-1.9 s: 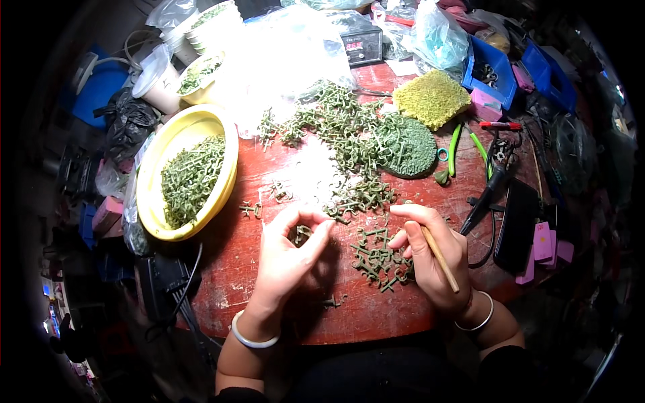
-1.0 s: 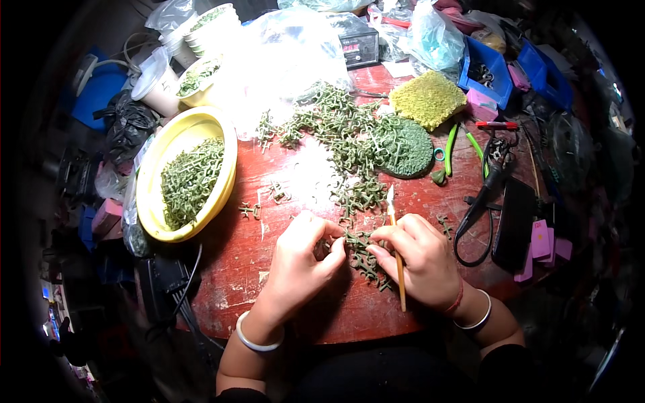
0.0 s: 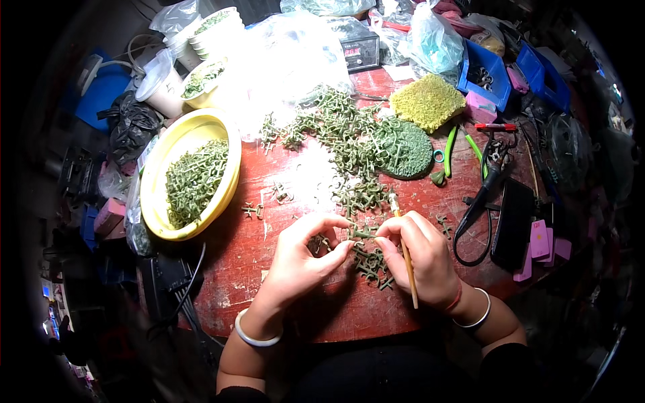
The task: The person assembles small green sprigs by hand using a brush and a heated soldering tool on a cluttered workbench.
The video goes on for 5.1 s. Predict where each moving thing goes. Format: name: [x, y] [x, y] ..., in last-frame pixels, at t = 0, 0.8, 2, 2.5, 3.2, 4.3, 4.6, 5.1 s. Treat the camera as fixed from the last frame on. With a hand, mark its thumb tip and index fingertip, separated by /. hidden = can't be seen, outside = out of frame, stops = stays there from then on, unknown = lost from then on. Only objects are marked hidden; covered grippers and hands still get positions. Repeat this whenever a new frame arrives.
wooden-handled brush: [405, 251] [417, 246] [420, 241] [419, 239] [421, 241] [411, 258] [415, 254] [435, 234]
left hand: [346, 246]/[346, 223] [354, 247]/[351, 227] [346, 245]/[346, 233] [343, 244]/[346, 231] [345, 243]/[353, 220] [360, 254]/[357, 246] [361, 256]/[358, 249] [349, 237]/[352, 236]
right hand: [383, 244]/[386, 233] [386, 238]/[388, 232] [386, 235]/[384, 232] [386, 237]/[384, 235] [387, 237]/[387, 231] [378, 258]/[386, 247] [381, 257]/[387, 247] [409, 228]/[403, 230]

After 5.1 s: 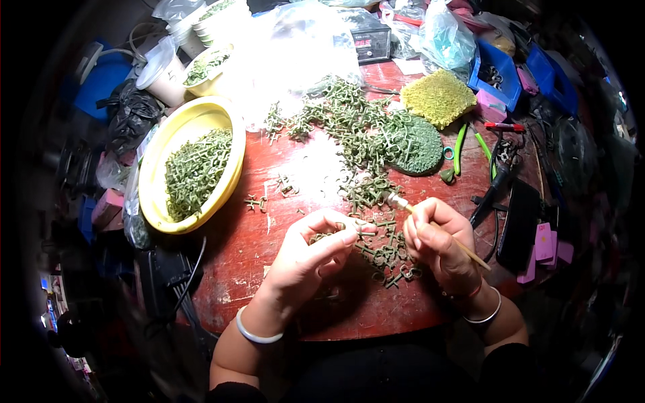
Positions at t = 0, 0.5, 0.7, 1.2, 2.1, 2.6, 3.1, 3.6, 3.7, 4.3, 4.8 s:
wooden-handled brush: [441, 233] [461, 223] [453, 233] [452, 231] [451, 254] [449, 252] [454, 254] [450, 267] [451, 269] [459, 250] [464, 245]
small green sprig: [361, 227] [344, 228] [348, 231] [352, 234] [359, 235] [371, 245] [373, 249] [375, 253] [374, 253] [372, 248] [361, 240]
handful of green sprigs: [321, 238] [321, 240] [325, 242] [327, 245] [327, 248] [334, 258] [334, 258] [334, 258] [334, 259] [334, 257] [329, 249]
left hand: [353, 235]/[356, 233] [353, 237]/[349, 229] [359, 241]/[356, 232] [361, 242]/[357, 233] [361, 246]/[364, 234] [369, 259]/[377, 244] [368, 262]/[378, 246] [368, 266]/[380, 248] [368, 265]/[380, 247] [367, 265]/[379, 241] [361, 260]/[369, 227]
right hand: [416, 226]/[409, 227] [410, 234]/[405, 228] [406, 236]/[400, 229] [404, 236]/[399, 235] [399, 247]/[396, 238] [400, 244]/[395, 236] [402, 249]/[401, 239] [397, 257]/[396, 250] [398, 257]/[397, 250] [407, 243]/[407, 238] [413, 238]/[411, 229]

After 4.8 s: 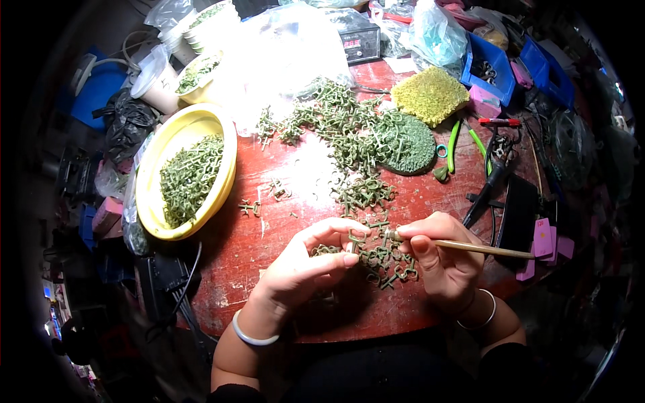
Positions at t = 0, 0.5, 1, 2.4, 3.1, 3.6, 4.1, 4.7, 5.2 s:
wooden-handled brush: [460, 245] [458, 249] [453, 243] [460, 242] [446, 253] [450, 254] [450, 246] [448, 241] [459, 241]
left hand: [357, 261]/[364, 229] [352, 259]/[363, 228] [354, 260]/[363, 226] [356, 254]/[362, 229] [354, 250]/[357, 235] [351, 252]/[355, 240] [350, 252]/[358, 237] [350, 253]/[354, 239] [354, 251]/[356, 229]
right hand: [408, 239]/[405, 230] [403, 243]/[401, 231] [401, 240]/[399, 229] [404, 243]/[403, 237] [393, 250]/[393, 239] [395, 252]/[394, 240] [396, 251]/[393, 242] [397, 248]/[393, 240] [402, 251]/[400, 245]

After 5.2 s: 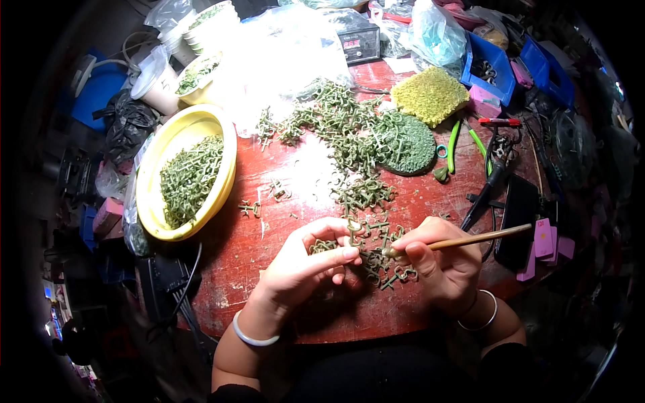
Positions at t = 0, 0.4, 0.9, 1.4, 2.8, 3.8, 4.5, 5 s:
wooden-handled brush: [459, 242] [457, 253] [448, 233] [446, 235] [447, 220] [431, 221] [423, 220] [422, 221]
small green sprig: [354, 234] [358, 238] [363, 254] [364, 256] [151, 144] [306, 275] stops
handful of green sprigs: [322, 246] [322, 251] [329, 259] [330, 260] hidden hidden hidden hidden
left hand: [353, 251]/[355, 230] [359, 254]/[354, 235] [362, 267]/[362, 250] [363, 269]/[363, 251] [162, 146]/[149, 137] [286, 215]/[286, 210] [327, 277]/[335, 265] [311, 273]/[314, 257]
right hand: [402, 252]/[399, 246] [402, 249]/[401, 240] [405, 236]/[397, 235] [404, 238]/[394, 238] [407, 224]/[392, 229] [393, 231]/[382, 231] [386, 234]/[376, 234] [387, 235]/[378, 236]

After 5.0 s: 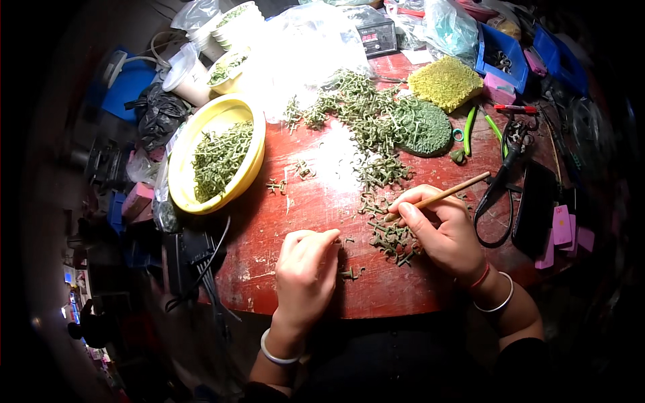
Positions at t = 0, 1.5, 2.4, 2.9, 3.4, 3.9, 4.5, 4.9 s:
wooden-handled brush: [437, 196] [436, 198] [435, 200] [434, 202] [457, 201] [479, 205] [502, 210] [493, 218]
black soldering iron: [500, 175] [500, 175] [500, 175] [500, 175] [500, 175] [507, 175] [484, 160] [474, 179]
small green sprig: [326, 248] [326, 248] [326, 248] [326, 248] [326, 248] [326, 248] [354, 252] [347, 244]
left hand: [332, 248]/[335, 232] [342, 248]/[339, 234] [341, 242]/[342, 225] [321, 246]/[322, 234] [312, 259]/[309, 251] [313, 258]/[315, 250] [339, 257]/[341, 248] [329, 255]/[331, 246]
right hand: [404, 209]/[396, 210] [400, 213]/[394, 212] [401, 215]/[391, 218] [397, 217]/[393, 217] [436, 173]/[437, 165] [502, 157]/[518, 174] [486, 175]/[488, 167] [478, 194]/[485, 181]

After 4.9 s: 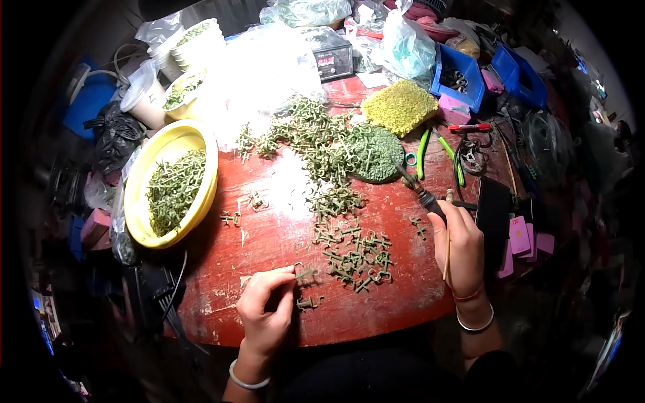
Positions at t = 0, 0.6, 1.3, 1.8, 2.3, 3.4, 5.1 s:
wooden-handled brush: [448, 237] [453, 236] [392, 264] [388, 270] [386, 273] stops
black soldering iron: [428, 200] [431, 201] [360, 251] [355, 258] [354, 260] stops
right hand: [433, 215]/[439, 203] [432, 215]/[438, 201] [368, 264]/[369, 241] [365, 272]/[364, 247] [366, 275]/[366, 251] [364, 280]/[366, 254] [364, 280]/[366, 254]

